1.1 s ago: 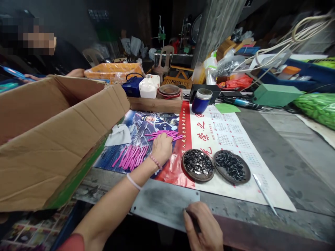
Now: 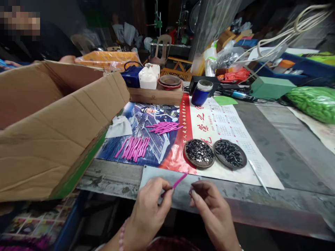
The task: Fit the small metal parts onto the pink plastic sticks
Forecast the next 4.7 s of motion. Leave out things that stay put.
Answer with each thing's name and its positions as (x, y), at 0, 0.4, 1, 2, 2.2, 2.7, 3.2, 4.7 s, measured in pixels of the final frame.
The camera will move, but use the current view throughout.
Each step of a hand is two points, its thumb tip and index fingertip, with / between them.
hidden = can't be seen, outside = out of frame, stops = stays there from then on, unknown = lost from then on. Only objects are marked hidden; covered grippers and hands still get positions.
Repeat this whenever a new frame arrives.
pink plastic stick: (179, 181) (178, 200) (177, 206) (172, 201) (172, 200) (172, 200) (173, 195) (183, 194)
left hand: (168, 188)/(171, 194) (165, 203)/(171, 212) (171, 209)/(179, 210) (169, 203)/(173, 204) (168, 203)/(173, 204) (168, 204)/(173, 205) (178, 194)/(180, 193) (181, 193)/(184, 200)
right hand: (193, 192)/(192, 187) (184, 195)/(183, 190) (204, 190)/(200, 192) (206, 159)/(207, 160) (207, 159)/(207, 162) (206, 158)/(207, 160) (194, 175)/(197, 178) (193, 187)/(190, 190)

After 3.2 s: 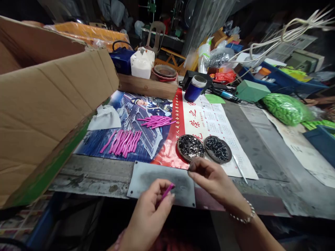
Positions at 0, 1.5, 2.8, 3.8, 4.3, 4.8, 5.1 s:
pink plastic stick: (167, 192) (177, 190) (181, 198) (178, 199) (175, 198) (170, 190) (170, 188)
small metal clip: hidden (184, 187) (185, 198) (181, 198) (178, 195) (172, 187) (172, 185)
left hand: (172, 191)/(174, 189) (176, 190)/(178, 195) (174, 201)/(179, 207) (170, 203)/(182, 199) (169, 200)/(177, 198) (165, 192)/(172, 191) (165, 189)/(171, 189)
right hand: (188, 170)/(192, 173) (188, 183)/(185, 186) (187, 194)/(193, 205) unknown

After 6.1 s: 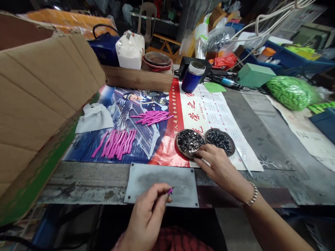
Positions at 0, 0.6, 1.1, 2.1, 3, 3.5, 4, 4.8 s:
pink plastic stick: (170, 191) (170, 191) (168, 191) (173, 194) (175, 201) (173, 200) (172, 203) (174, 204)
left hand: (164, 193)/(171, 191) (164, 193)/(171, 191) (168, 193)/(170, 191) (175, 199)/(176, 196) (172, 208)/(178, 211) (169, 207)/(177, 208) (167, 212)/(177, 212) (169, 214)/(177, 214)
right hand: (195, 158)/(194, 158) (193, 158)/(195, 159) (177, 194)/(175, 199) (182, 199)/(181, 201) (177, 202)/(176, 208) (175, 201)/(173, 207) (174, 205)/(171, 211) (178, 207)/(171, 204)

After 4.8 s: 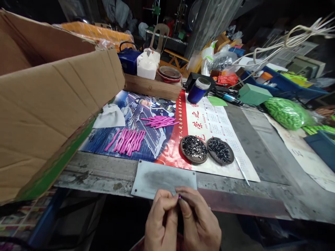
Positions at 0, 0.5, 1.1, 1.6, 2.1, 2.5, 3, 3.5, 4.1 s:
pink plastic stick: (179, 197) (181, 199) (184, 203) (184, 210) (154, 188) (159, 190) (166, 193) (173, 196) hidden
left hand: (173, 206)/(182, 205) (175, 205)/(182, 205) (178, 207)/(184, 210) (183, 212)/(184, 215) (145, 193)/(155, 191) (168, 191)/(178, 197) (163, 190)/(171, 197) (169, 203)/(173, 200) (176, 209)/(178, 204)
right hand: (183, 200)/(177, 196) (183, 197)/(176, 202) (182, 201)/(180, 216) (191, 191)/(209, 176) (206, 189)/(207, 182) (203, 186)/(200, 185) (199, 191)/(195, 190) (175, 199)/(172, 207) (182, 194)/(183, 210)

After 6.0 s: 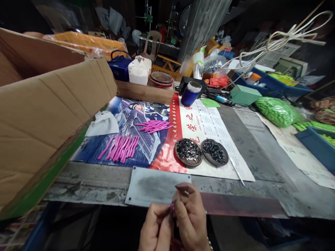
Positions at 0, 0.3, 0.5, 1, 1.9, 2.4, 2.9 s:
pink plastic stick: (172, 206) (175, 207) (176, 208) (175, 212) (174, 213) hidden hidden
right hand: (176, 199)/(175, 190) (172, 206)/(171, 204) (181, 193)/(174, 194) (182, 200)/(182, 215) (179, 204)/(185, 220) (192, 190)/(190, 191) (192, 191)/(189, 194)

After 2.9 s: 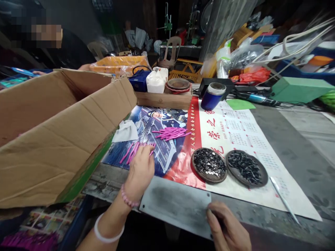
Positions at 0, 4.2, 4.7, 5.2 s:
right hand: (210, 212)/(207, 215) (197, 169)/(198, 170) (205, 178)/(206, 181) (214, 226)/(214, 229)

